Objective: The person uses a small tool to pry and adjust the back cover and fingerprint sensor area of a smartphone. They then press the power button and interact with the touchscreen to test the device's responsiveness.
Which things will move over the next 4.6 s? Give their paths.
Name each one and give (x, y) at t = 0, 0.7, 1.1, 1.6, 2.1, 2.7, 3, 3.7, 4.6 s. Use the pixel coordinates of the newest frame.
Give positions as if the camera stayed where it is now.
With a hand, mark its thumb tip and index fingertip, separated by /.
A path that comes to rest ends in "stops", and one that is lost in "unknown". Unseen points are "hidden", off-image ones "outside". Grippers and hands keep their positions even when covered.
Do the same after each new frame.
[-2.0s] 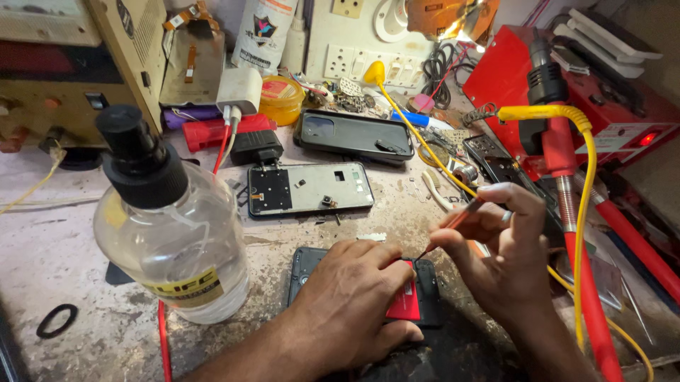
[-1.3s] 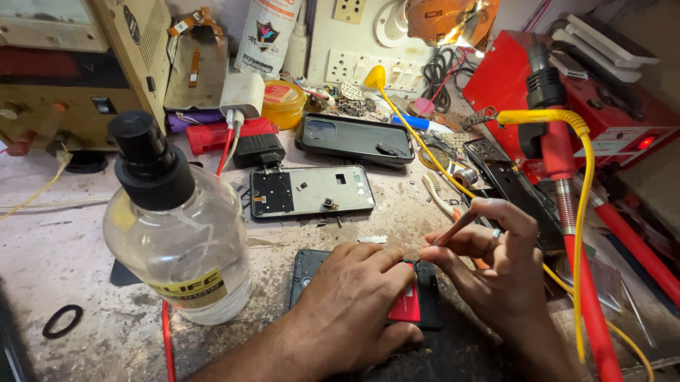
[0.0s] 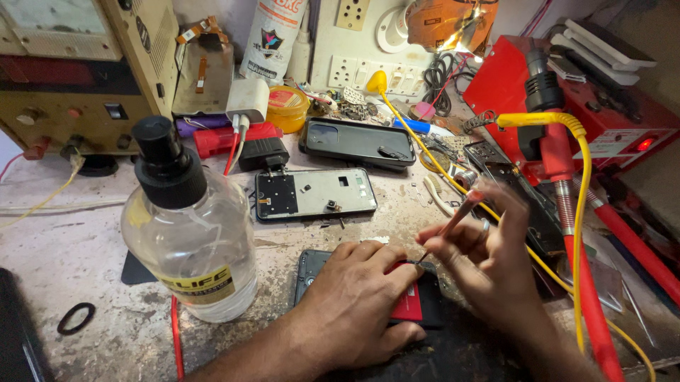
small reddish precision screwdriver: (453, 221) (423, 164) (444, 214) (526, 226) (476, 236) (446, 265) (436, 280) (437, 283) (486, 250)
white and orange toothbrush: (446, 210) (446, 210) (446, 210) (502, 212) (513, 226) stops
left hand: (419, 341)/(416, 273) (420, 339)/(407, 264) (418, 337)/(402, 264) (422, 336)/(410, 257) (421, 336)/(410, 252) (416, 338)/(397, 251) (417, 339)/(396, 251) (416, 342)/(395, 254) (421, 341)/(411, 286)
right hand: (436, 246)/(479, 192) (414, 169)/(421, 169) (438, 223)/(435, 219) (496, 231)/(504, 222) (456, 238)/(458, 228) (432, 274)/(423, 265) (434, 287)/(426, 276) (436, 288)/(422, 269) (471, 262)/(533, 215)

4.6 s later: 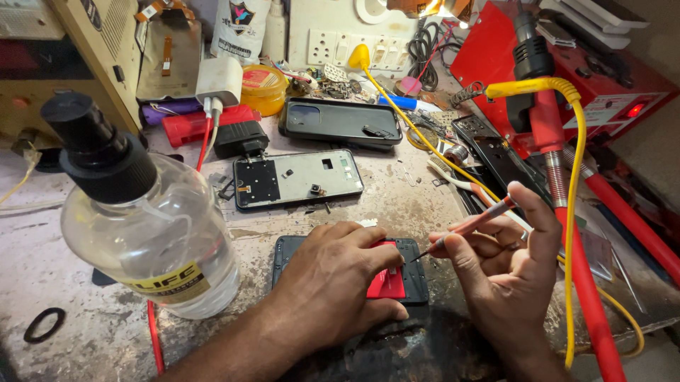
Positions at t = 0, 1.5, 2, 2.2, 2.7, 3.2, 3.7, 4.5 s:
small reddish precision screwdriver: (467, 226) (438, 222) (443, 229) (444, 226) (438, 223) (433, 230) (471, 199) (484, 208)
left hand: (405, 323)/(393, 268) (402, 324)/(381, 252) (400, 323)/(389, 263) (401, 322)/(393, 266) (401, 323)/(395, 271) (404, 319)/(397, 258) (400, 324)/(378, 273) (405, 321)/(379, 270)
right hand: (453, 239)/(514, 188) (424, 248)/(460, 199) (421, 255)/(468, 205) (416, 256)/(469, 206) (417, 250)/(459, 201) (408, 252)/(455, 199) (446, 224)/(513, 157) (472, 212)/(484, 203)

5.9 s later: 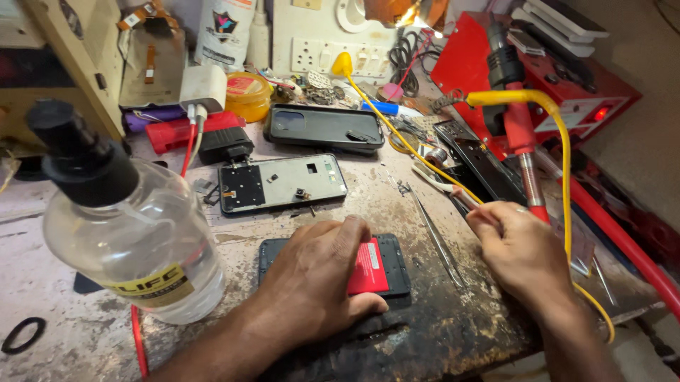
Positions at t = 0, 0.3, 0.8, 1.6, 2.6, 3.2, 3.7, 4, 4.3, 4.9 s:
small reddish precision screwdriver: (467, 203) (423, 235) (396, 267) (463, 209) (442, 246) (444, 236) (441, 234) (440, 235) (438, 240) (431, 247)
left hand: (384, 314)/(367, 239) (379, 317)/(361, 240) (379, 317)/(360, 238) (382, 318)/(361, 239) (380, 320)/(363, 256) (379, 321)/(364, 258) stops
right hand: (477, 218)/(479, 214) (430, 263)/(426, 258) (391, 278)/(393, 270) (451, 242)/(454, 216) (420, 262)/(485, 217) (425, 251)/(484, 202) (421, 250)/(477, 203) (417, 253)/(479, 202) (416, 258)/(478, 208) (416, 268)/(468, 222)

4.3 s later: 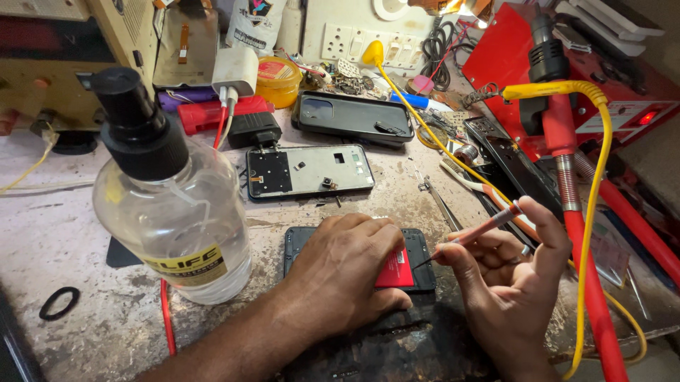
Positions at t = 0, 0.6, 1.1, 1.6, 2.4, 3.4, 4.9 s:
black smartphone with red battery: (361, 260) (360, 261) (359, 259) (362, 262) (358, 259) hidden (407, 237)
small reddish precision screwdriver: (474, 233) (465, 241) (448, 236) (452, 231) (453, 236) (482, 200) (497, 215)
left hand: (406, 309)/(393, 250) (405, 310)/(393, 250) (402, 311)/(392, 263) (399, 287)/(388, 265) (391, 278)/(390, 264) (395, 276)/(396, 239) (402, 233)/(395, 194)
right hand: (449, 251)/(520, 203) (449, 261)/(511, 216) (421, 261)/(478, 208) (430, 266)/(478, 213) (428, 262)/(479, 213) (447, 233)/(509, 152) (443, 252)/(423, 235)

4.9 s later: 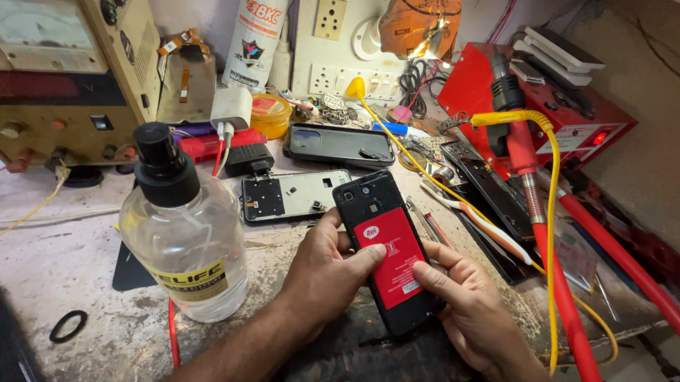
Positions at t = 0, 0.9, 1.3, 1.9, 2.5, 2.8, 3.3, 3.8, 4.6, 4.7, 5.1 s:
black smartphone with red battery: (388, 253) (380, 259) (371, 269) (366, 270) (361, 267) (363, 271) (367, 279) (375, 281) stops
black phone back cover: (488, 191) (488, 191) (488, 191) (487, 181) (459, 197) (432, 208) (420, 190) stops
small fingerprint sensor with flex cable: hidden hidden hidden hidden hidden (451, 248) (422, 244) (391, 240) (383, 237) stops
left hand: (382, 249)/(375, 215) (373, 228)/(370, 210) (359, 219)/(362, 213) (354, 219)/(351, 213) (346, 214)/(345, 209) (348, 219)/(346, 210) (356, 227)/(350, 216) (359, 231)/(369, 222) (379, 243)/(376, 221) (380, 241)/(377, 220) (376, 240)/(372, 223)
right hand: (420, 265)/(403, 251) (404, 284)/(410, 240) (438, 235)/(451, 221) (523, 208)/(522, 200) (465, 249)/(470, 241) (464, 240)/(467, 228) (451, 247)/(455, 246) (402, 245)/(395, 233) (395, 245)/(406, 218) (392, 243)/(406, 217) (397, 250)/(398, 233)

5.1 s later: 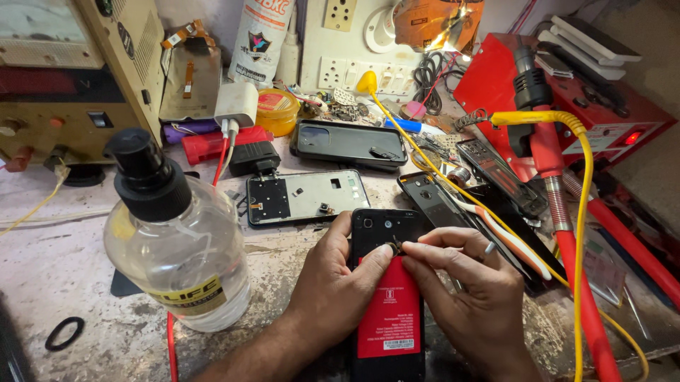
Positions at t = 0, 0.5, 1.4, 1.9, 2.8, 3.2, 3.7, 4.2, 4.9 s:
black smartphone with red battery: (388, 299) (388, 298) (397, 304) (399, 304) stops
small fingerprint sensor with flex cable: (395, 247) (394, 248) (407, 258) (410, 263) (413, 271) (415, 269) (404, 259) stops
left hand: (387, 250)/(383, 231) (383, 248)/(387, 229) (389, 259)/(390, 238) (389, 257)/(389, 231) (397, 269)/(390, 206) (390, 265)/(385, 203) (391, 269)/(387, 206) (393, 271)/(394, 215) (397, 265)/(396, 220)
right hand: (410, 262)/(412, 243) (403, 265)/(407, 244) (416, 267)/(419, 256) (421, 268)/(422, 259) (431, 274)/(428, 268) (426, 268)/(430, 261) (413, 266)/(409, 246) (411, 266)/(412, 253) (434, 272)/(439, 251)

